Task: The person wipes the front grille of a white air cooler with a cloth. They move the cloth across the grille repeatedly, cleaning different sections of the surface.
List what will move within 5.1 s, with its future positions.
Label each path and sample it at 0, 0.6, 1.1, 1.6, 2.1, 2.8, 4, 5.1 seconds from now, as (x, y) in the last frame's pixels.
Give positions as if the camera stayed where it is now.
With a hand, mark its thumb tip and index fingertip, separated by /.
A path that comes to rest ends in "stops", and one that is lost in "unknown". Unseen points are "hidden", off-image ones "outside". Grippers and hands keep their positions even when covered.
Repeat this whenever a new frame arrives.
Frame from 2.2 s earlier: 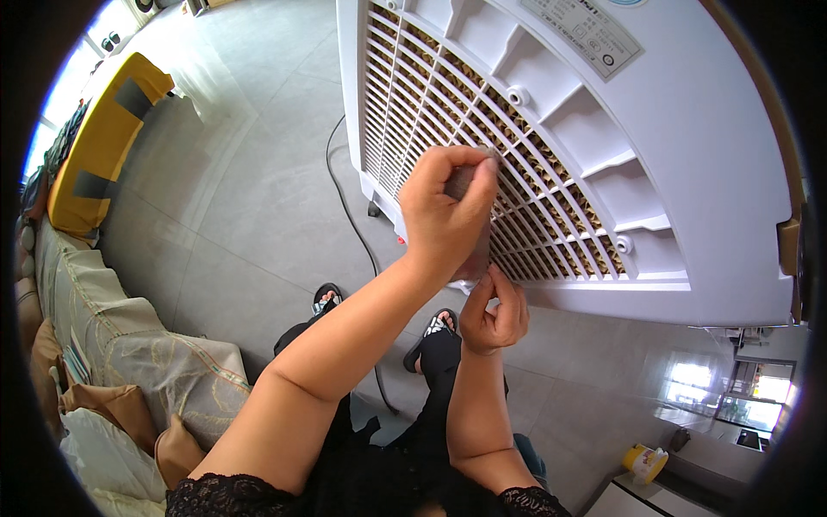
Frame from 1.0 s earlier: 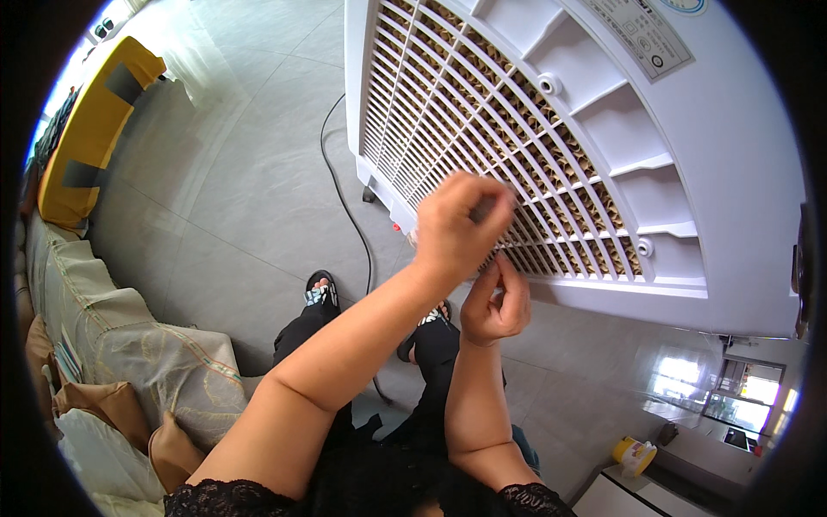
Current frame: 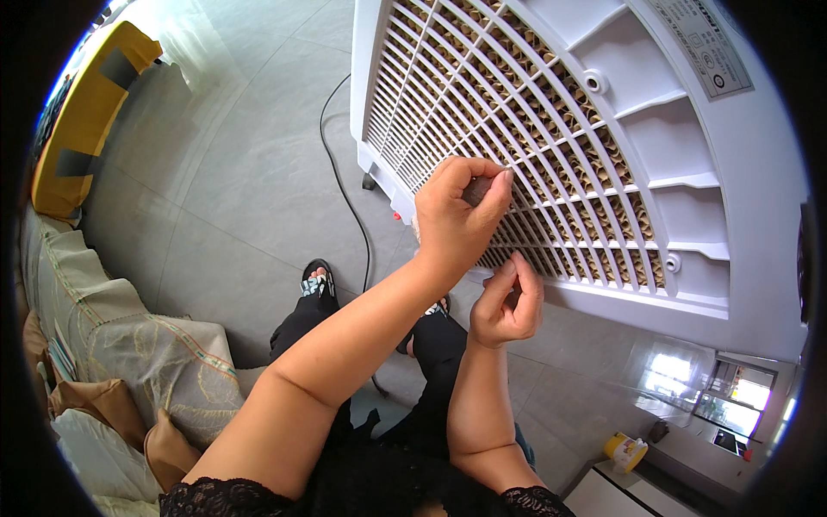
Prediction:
pinkish-gray cleaning cloth: (474, 196) (465, 196) (481, 250) (489, 253) (453, 264) (476, 265) (475, 229) (486, 201)
left hand: (508, 184)/(500, 184) (499, 187)/(491, 186) (510, 189)/(505, 202) (516, 200)/(511, 210) (473, 230)/(474, 235) (475, 252)/(485, 232) (480, 220)/(478, 200) (516, 191)/(506, 187)
right hand: (511, 261)/(516, 254) (522, 262)/(527, 253) (519, 259)/(523, 249) (516, 260)/(520, 253) (499, 256)/(516, 228) (528, 272)/(529, 258) (497, 243)/(490, 222) (528, 264)/(544, 251)

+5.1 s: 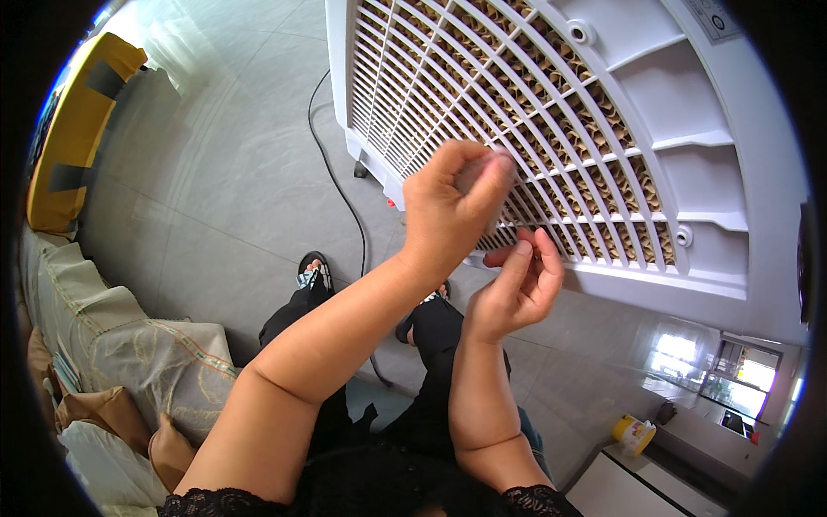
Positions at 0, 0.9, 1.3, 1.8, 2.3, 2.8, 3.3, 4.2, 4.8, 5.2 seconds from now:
pinkish-gray cleaning cloth: (474, 178) (462, 198) (481, 215) (450, 198) (476, 229) (461, 232) (459, 214) (461, 233) (455, 221) (449, 213)
left hand: (506, 166)/(495, 163) (457, 141)/(461, 154) (482, 166)/(482, 179) (460, 161)/(454, 169) (476, 171)/(486, 189) (474, 191)/(475, 203) (472, 183)/(473, 198) (463, 191)/(476, 192) (457, 182)/(454, 184) (458, 180)/(454, 187)
right hand: (524, 244)/(540, 230) (517, 244)/(532, 228) (513, 244)/(530, 229) (511, 243)/(529, 227) (513, 244)/(529, 229) (505, 241)/(519, 225) stops

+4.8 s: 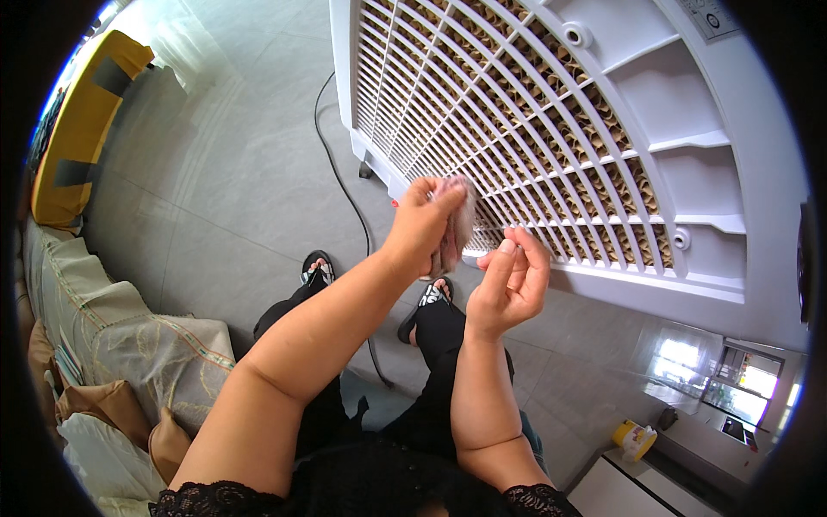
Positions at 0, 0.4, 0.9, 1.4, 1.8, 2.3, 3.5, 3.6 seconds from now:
pinkish-gray cleaning cloth: (455, 222) (449, 214) (461, 235) (450, 226) (455, 236) (461, 241) (452, 232) (452, 231)
left hand: (457, 183)/(454, 185) (458, 181)/(454, 188) (456, 193)/(454, 198) (449, 196)/(450, 200) (449, 196)/(461, 195) (457, 197)/(474, 201) (448, 194)/(464, 193) (447, 191)/(462, 192)

